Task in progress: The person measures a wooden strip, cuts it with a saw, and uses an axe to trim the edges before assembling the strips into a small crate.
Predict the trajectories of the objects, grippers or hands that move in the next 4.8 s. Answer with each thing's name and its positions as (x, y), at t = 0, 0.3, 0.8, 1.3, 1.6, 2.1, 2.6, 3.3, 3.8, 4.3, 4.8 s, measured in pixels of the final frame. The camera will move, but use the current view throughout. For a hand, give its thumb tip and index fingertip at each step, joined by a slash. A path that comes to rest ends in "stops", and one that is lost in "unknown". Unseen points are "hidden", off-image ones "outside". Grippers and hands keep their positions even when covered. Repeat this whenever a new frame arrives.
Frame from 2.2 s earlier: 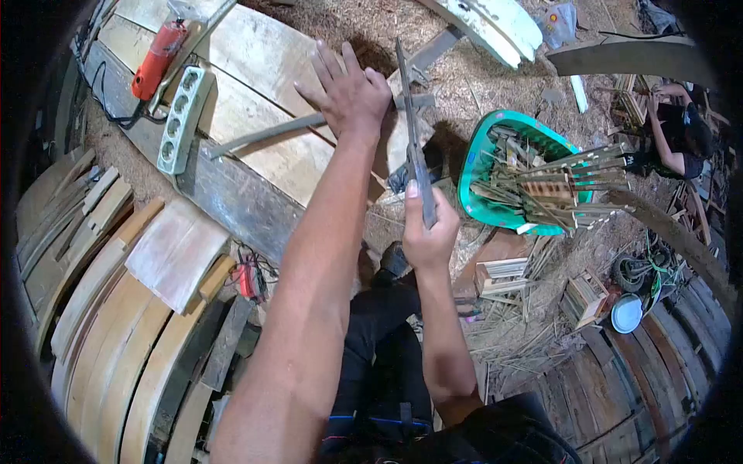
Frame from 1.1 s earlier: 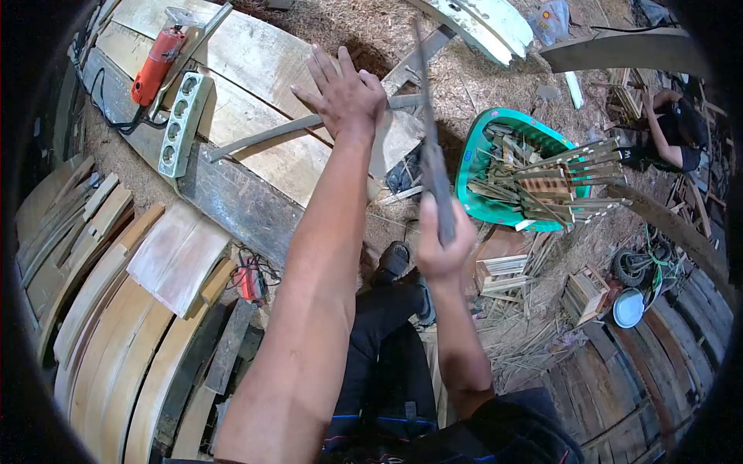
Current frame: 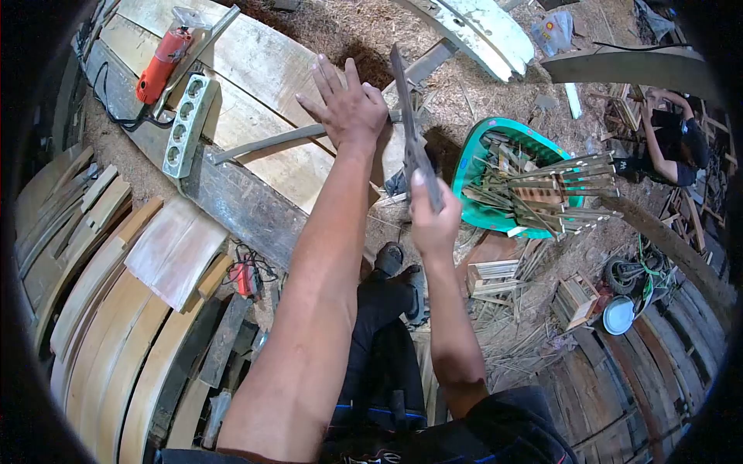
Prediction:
hand saw: (412, 133) (410, 175) (430, 175) (430, 136) (447, 170) (443, 171) (480, 176) (442, 212) (442, 205) (400, 176) (395, 165)
thin wooden strip: (316, 130) (317, 129) (310, 131) (305, 132) (295, 143) (330, 117) (324, 191) (331, 185) (332, 181) (331, 161) (332, 156)
left hand: (364, 85)/(345, 58) (365, 83)/(345, 58) (366, 85)/(343, 58) (377, 87)/(357, 60) (359, 135)/(365, 105) (325, 136)/(322, 127) (280, 204)/(274, 199) (363, 169)/(354, 158) (371, 165)/(363, 146) (371, 143)/(361, 132) (368, 152)/(368, 126)
right hand: (417, 176)/(415, 198) (411, 226)/(413, 242) (419, 225)/(416, 235) (413, 169)/(421, 177) (426, 217)/(428, 216) (420, 227)/(423, 220) (443, 226)/(450, 229) (429, 268)/(446, 274) (443, 263)/(448, 267) (423, 224)/(417, 235) (423, 218)/(422, 235)

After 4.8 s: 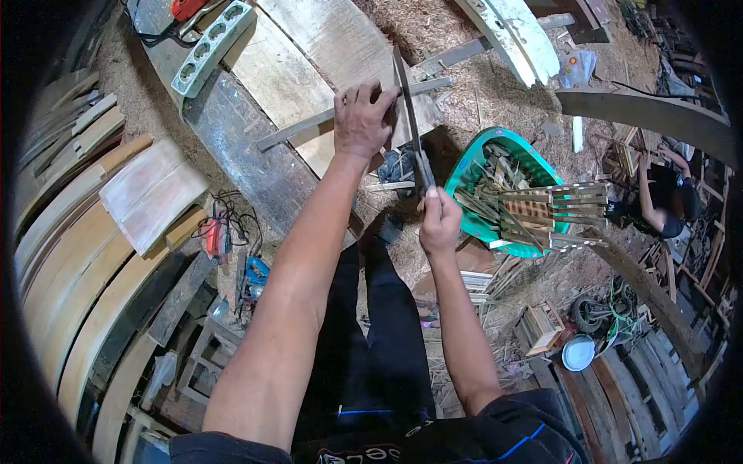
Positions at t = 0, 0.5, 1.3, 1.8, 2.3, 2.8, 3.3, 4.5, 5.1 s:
hand saw: (413, 130) (410, 112) (417, 134) (437, 126) (416, 109) (422, 126) (420, 134) (416, 104) (426, 127)
thin wooden strip: (351, 108) (347, 108) (348, 105) (349, 104) (353, 95) (353, 95) (351, 96) (353, 97) (355, 71)
left hand: (387, 114)/(396, 87) (387, 115)/(394, 89) (390, 102)/(384, 91) (374, 61)/(358, 40) (378, 54)/(363, 30) (371, 52)/(357, 28) (371, 54)/(358, 31) (369, 56)/(359, 32) (372, 32)/(357, 9)
right hand: (429, 188)/(424, 206) (433, 166)/(432, 190) (441, 197)/(438, 216) (442, 179)/(438, 197) (429, 155)/(430, 177) (433, 174)/(434, 194) (433, 187)/(432, 206) (433, 162)/(435, 183) (439, 181)/(439, 202)

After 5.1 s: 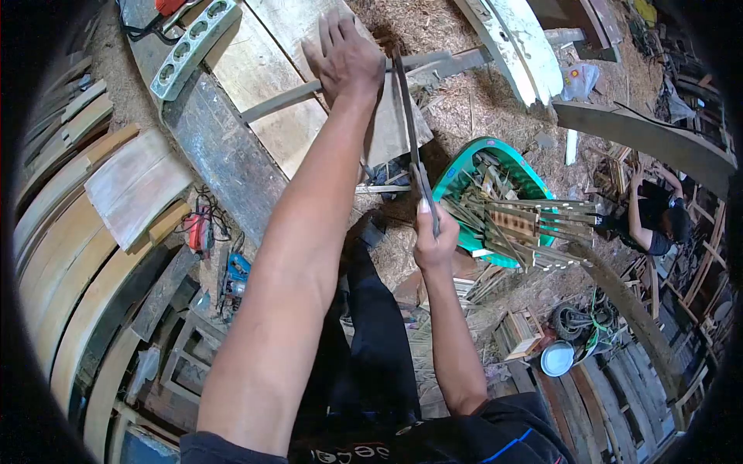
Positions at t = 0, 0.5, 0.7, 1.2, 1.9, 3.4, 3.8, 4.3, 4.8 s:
hand saw: (413, 146) (412, 129) (419, 136) (402, 67) (413, 102) (415, 71) (408, 74) (428, 58) (417, 121)
left hand: (363, 37)/(349, 11) (359, 23)/outside (356, 20)/outside (357, 25)/(333, 2) stops
right hand: (422, 205)/(421, 225) (421, 188)/(421, 212) (432, 198)/(433, 221) (415, 124)/(415, 146) (430, 160)/(427, 182) (454, 119)/(453, 146) (412, 128)/(421, 154) (439, 136)/(446, 161) (423, 182)/(430, 209)

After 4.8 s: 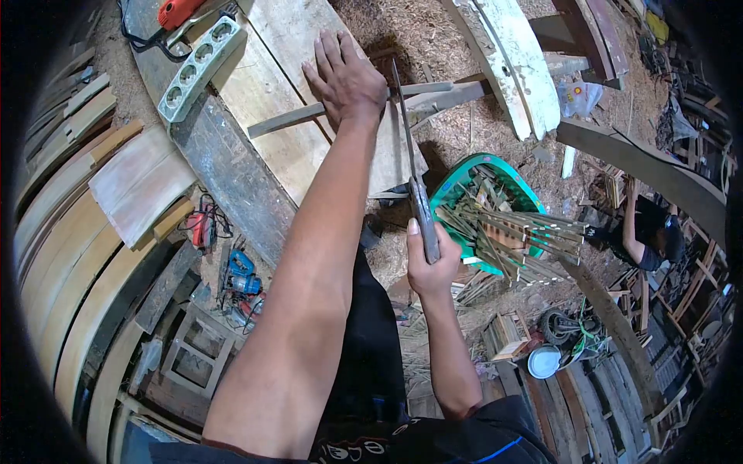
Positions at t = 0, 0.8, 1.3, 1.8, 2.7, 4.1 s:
hand saw: (412, 165) (438, 145) (415, 140) (452, 165) (415, 99) (408, 120)
right hand: (413, 223)/(418, 245) (478, 192)/(468, 215) (431, 201)/(428, 228) (461, 264)/(444, 286) (431, 159)/(427, 189) (421, 173)/(408, 200)

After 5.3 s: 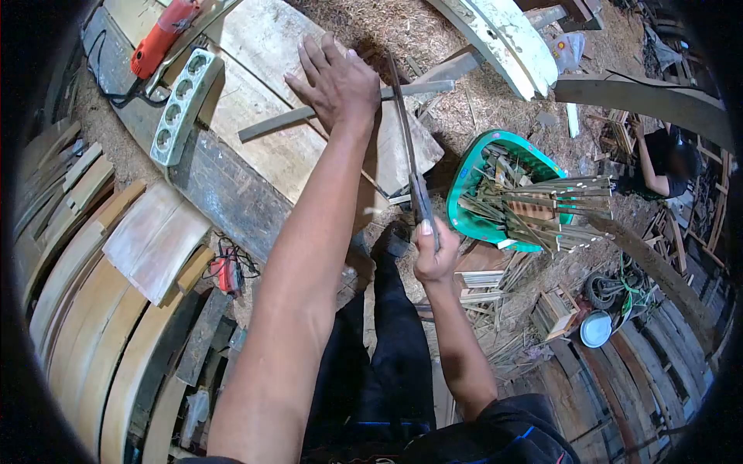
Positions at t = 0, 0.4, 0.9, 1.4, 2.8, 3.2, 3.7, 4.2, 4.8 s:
hand saw: (411, 157) (414, 147) (410, 130) (409, 128) (408, 158) (407, 112) (432, 155) (412, 164) (401, 154)
right hand: (423, 226)/(419, 238) (432, 218)/(429, 234) (427, 194)/(423, 210) (432, 194)/(427, 219) (418, 218)/(407, 239) (424, 166)/(412, 192) (446, 228)/(437, 255) (423, 232)/(418, 257) (413, 213)/(405, 238)

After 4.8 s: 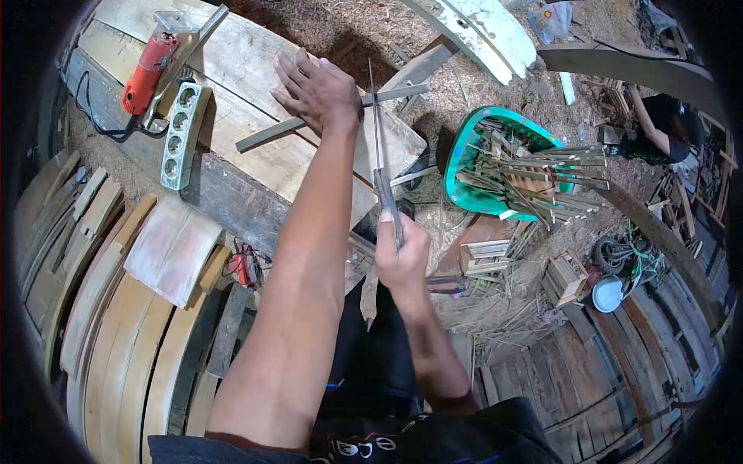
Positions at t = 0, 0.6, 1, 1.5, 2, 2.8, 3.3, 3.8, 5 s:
hand saw: (380, 160) (394, 158) (387, 132) (388, 136) (395, 109) (369, 126) (359, 296) stops
thin wooden strip: (327, 111) (327, 113) (326, 112) (327, 112) (299, 123) (282, 127) (230, 426) hidden hidden
left hand: (328, 62)/(300, 48) (326, 61)/(299, 51) (325, 62)/(299, 49) (328, 69)/(303, 58) (326, 61)/(301, 50) (279, 145)/(272, 135) (246, 410)/(224, 412) outside unknown
right hand: (393, 213)/(390, 233) (403, 210)/(401, 227) (403, 188)/(392, 207) (400, 183)/(397, 203) (393, 156)/(398, 173) (349, 193)/(366, 184) outside/(207, 431) unknown

